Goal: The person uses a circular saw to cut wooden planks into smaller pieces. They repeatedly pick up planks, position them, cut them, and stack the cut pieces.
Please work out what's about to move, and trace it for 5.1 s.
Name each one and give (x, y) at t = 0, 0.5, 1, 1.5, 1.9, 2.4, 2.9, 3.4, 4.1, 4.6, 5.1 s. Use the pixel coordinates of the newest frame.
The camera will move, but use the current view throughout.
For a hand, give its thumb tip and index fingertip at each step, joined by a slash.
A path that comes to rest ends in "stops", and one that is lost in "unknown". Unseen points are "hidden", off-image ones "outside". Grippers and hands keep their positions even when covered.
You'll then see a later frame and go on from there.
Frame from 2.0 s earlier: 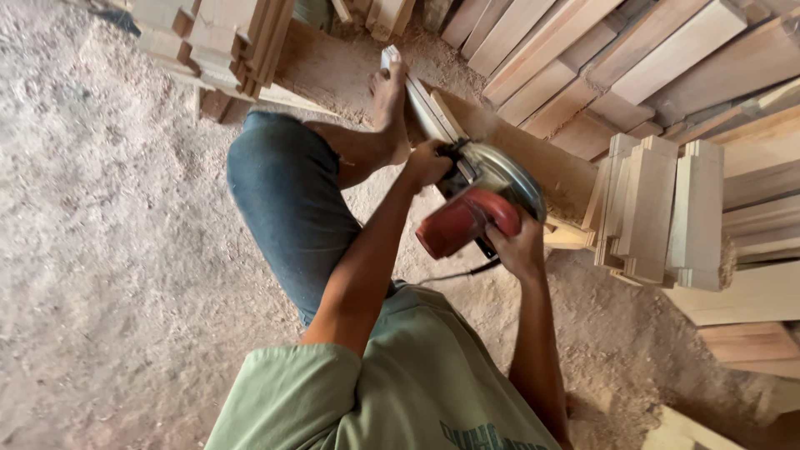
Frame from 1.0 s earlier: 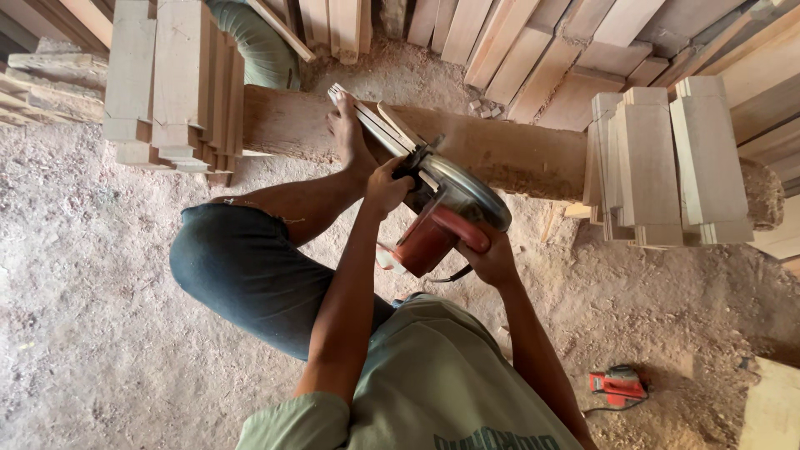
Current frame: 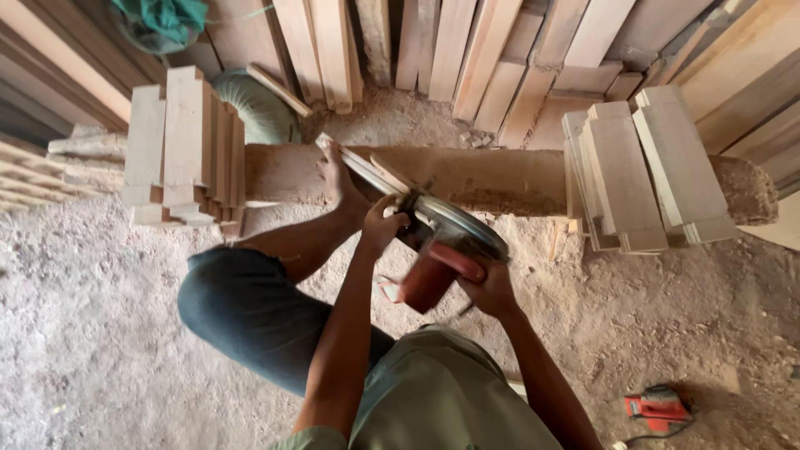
red and silver circular saw: (446, 247) (522, 306) (538, 306) (515, 292) (440, 262) (441, 253) (439, 252) (436, 251) (443, 257) (431, 252) (432, 252)
left hand: (404, 219)/(399, 198) (403, 187)/(388, 191) (391, 211)/(404, 204) (390, 208)/(393, 209) (398, 230)/(393, 209) (400, 226)/(398, 209) (398, 224)/(399, 210) (393, 222)/(395, 209) (399, 229)/(400, 216) (391, 223)/(389, 208) (391, 220)/(388, 201)
right hand: (461, 281)/(462, 263) (508, 329)/(510, 309) (517, 334)/(518, 316) (509, 323)/(512, 305) (445, 292)/(448, 272) (448, 280)/(449, 261) (448, 278)/(450, 260) (445, 275)/(446, 261) (453, 279)/(454, 264) (446, 279)/(445, 262) (451, 280)/(451, 268)

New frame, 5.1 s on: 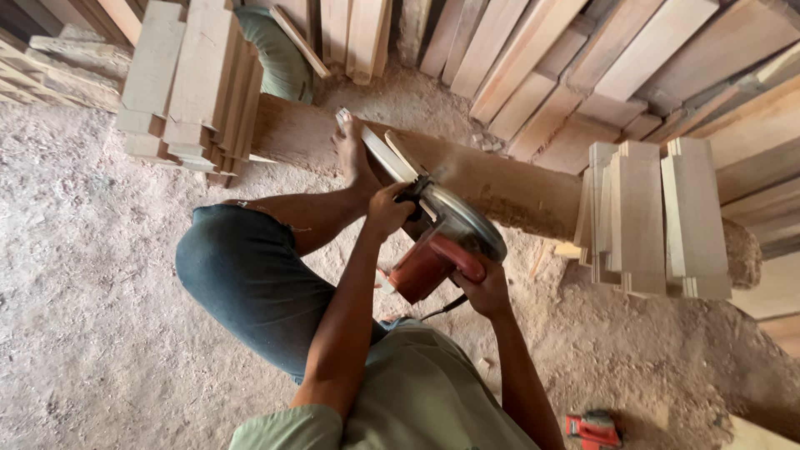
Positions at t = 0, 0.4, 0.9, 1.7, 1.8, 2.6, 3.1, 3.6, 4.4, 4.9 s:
red and silver circular saw: (445, 244) (436, 241) (473, 259) (546, 359) (553, 370) (531, 411) (526, 414) (524, 399) (523, 330) (525, 334)
short pale plank with tenons: (385, 156) (385, 156) (385, 156) (484, 134) (506, 119) (568, 169) (596, 193) (563, 183) (390, 152) (395, 161)
left hand: (412, 203)/(412, 183) (413, 203)/(408, 181) (407, 190)/(408, 178) (502, 177)/(487, 146) (526, 176)/(504, 132) (549, 138)/(598, 151) (572, 157)/(604, 186) (547, 146)/(565, 164) (414, 163)/(391, 157) (415, 165)/(399, 175)
right hand: (457, 275)/(460, 264) (452, 272)/(450, 263) (476, 291)/(487, 268) (495, 390)/(508, 341) (490, 398)/(508, 345) (472, 414)/(499, 370) (464, 413)/(494, 370) (469, 402)/(490, 362) (486, 369)/(480, 320) (507, 364)/(512, 329)

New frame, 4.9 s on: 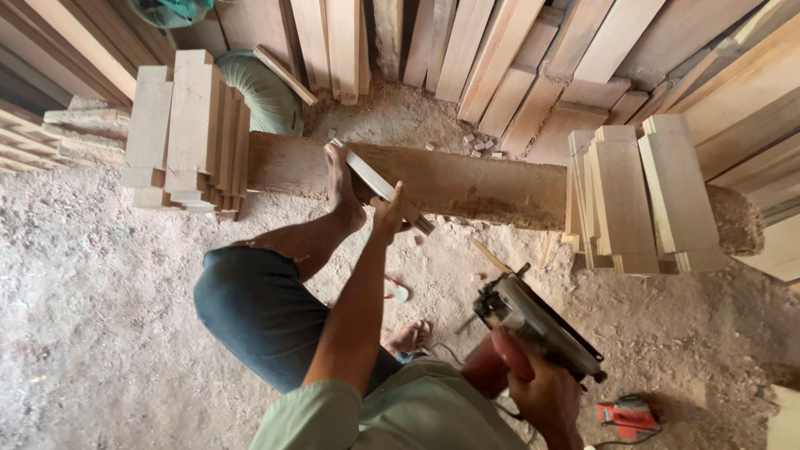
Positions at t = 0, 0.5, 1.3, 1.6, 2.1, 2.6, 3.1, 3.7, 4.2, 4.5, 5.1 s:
red and silver circular saw: (528, 337) (451, 264) (447, 253) (446, 251) (440, 255) (432, 259) (466, 279) (539, 347) (548, 396) (544, 422) (524, 444)
short pale plank with tenons: (379, 185) (377, 182) (377, 182) (377, 182) (377, 182) (377, 182) (377, 182) (404, 179) (472, 151) (507, 167) (614, 201)
left hand: (399, 184)/(389, 195) (407, 217)/(411, 210) (415, 221)/(411, 206) (413, 221)/(408, 206) (409, 215)/(404, 203) (414, 229)/(405, 205) (410, 218)/(401, 207) (391, 195)/(412, 196) (451, 173)/(482, 187) (482, 182)/(511, 197) (587, 207)/(566, 215)
right hand: (513, 369)/(514, 334) (455, 293)/(459, 261) (454, 280)/(454, 266) (460, 280)/(463, 270) (454, 275)/(453, 264) (444, 281)/(444, 268) (472, 308)/(482, 287) (512, 382)/(516, 336) (508, 408)/(521, 356) (502, 422)/(526, 380) (489, 432)/(525, 404)

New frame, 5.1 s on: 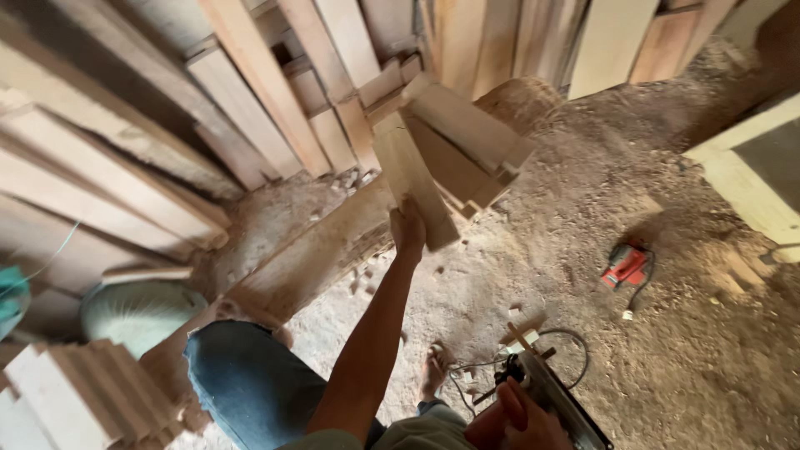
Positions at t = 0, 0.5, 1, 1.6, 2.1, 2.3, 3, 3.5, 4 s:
red and silver circular saw: (538, 400) (539, 414) (527, 374) (491, 336) (502, 340) (499, 335) (488, 328) (497, 331) (491, 327)
short pale plank with tenons: (414, 181) (438, 158) stops
short pinkish plank with tenons: (60, 397) (60, 397) (60, 397) outside (16, 399) stops
short pale plank with tenons: hidden hidden hidden hidden outside outside outside (40, 449) (160, 345)
left hand: (408, 197)/(409, 210) (436, 167)/(425, 178) (286, 238)/(276, 249) (127, 447)/outside (213, 345)/(177, 342) (225, 329)/(197, 325) (142, 446)/outside (132, 437)/outside (220, 323)/(241, 320)
right hand: (508, 419)/(512, 369) (508, 419)/(520, 376) (495, 386)/(488, 345) (456, 361)/(445, 326) (474, 361)/(467, 326) (475, 361)/(467, 327) (472, 338)/(462, 307) (472, 346)/(463, 316) (473, 346)/(465, 316)

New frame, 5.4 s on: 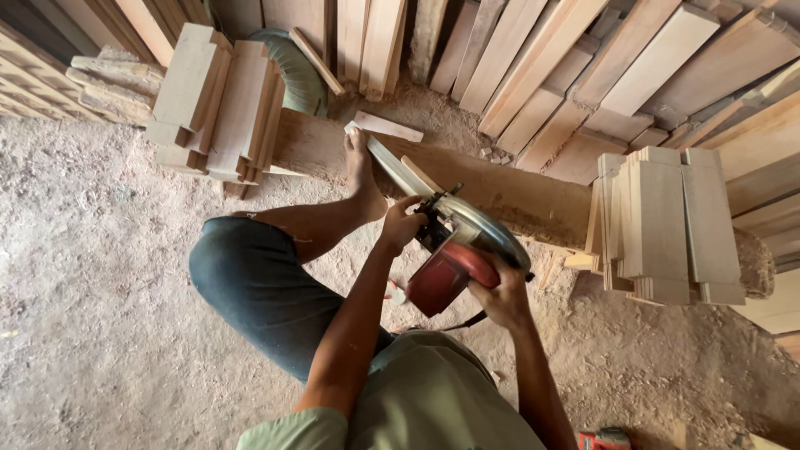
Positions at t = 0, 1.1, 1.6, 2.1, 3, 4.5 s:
red and silver circular saw: (462, 252) (464, 243) (460, 240) (472, 254) (453, 239) (494, 283)
left hand: (425, 216)/(425, 195) (430, 209)/(430, 194) (428, 206)/(429, 191) (436, 216)/(431, 196) (423, 202)/(420, 185) (426, 189)/(416, 185)
right hand: (469, 278)/(472, 250) (472, 268)/(478, 257) (470, 266)/(474, 258) (479, 280)/(483, 266) (462, 267)/(465, 256) (492, 308)/(501, 288)

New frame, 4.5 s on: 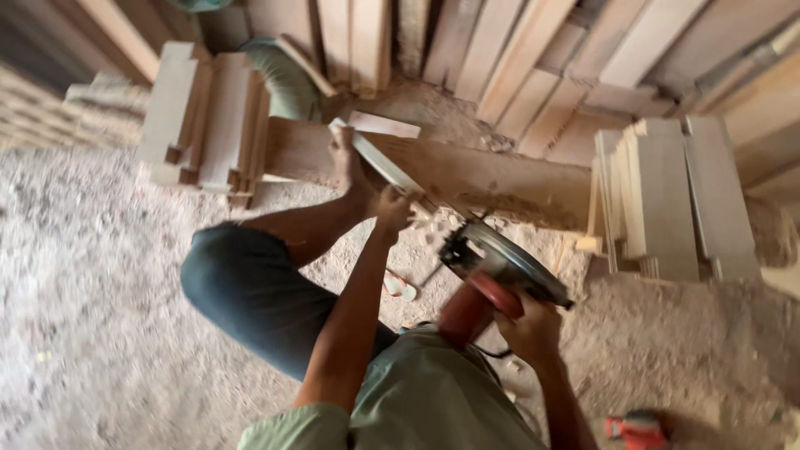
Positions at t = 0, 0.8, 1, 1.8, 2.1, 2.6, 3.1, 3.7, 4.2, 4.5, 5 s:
red and silver circular saw: (494, 281) (557, 341) (565, 351) (561, 390) (565, 400) (528, 339) (515, 305) (519, 295) (519, 290) (517, 290) (522, 314)
short pale plank with tenons: (381, 166) (396, 155) (392, 163) (440, 175) (443, 185) (468, 197) stops
left hand: (417, 192)/(408, 189) (402, 192)/(420, 198) (414, 193)/(425, 195) (442, 210)/(460, 211) (458, 214)/(473, 217) (468, 252)/(472, 236) (482, 254)/(487, 235) (488, 246)/(494, 233) (489, 243)/(495, 231) (488, 244)/(495, 231) (486, 263)/(490, 243)
right hand: (494, 307)/(502, 286) (540, 365)/(549, 346) (544, 373)/(553, 355) (539, 416)/(558, 399) (541, 421)/(557, 405) (523, 370)/(534, 350) (518, 335)/(525, 320) (521, 328)/(527, 317) (521, 322)/(523, 311) (516, 326)/(521, 310) (523, 347)/(530, 331)

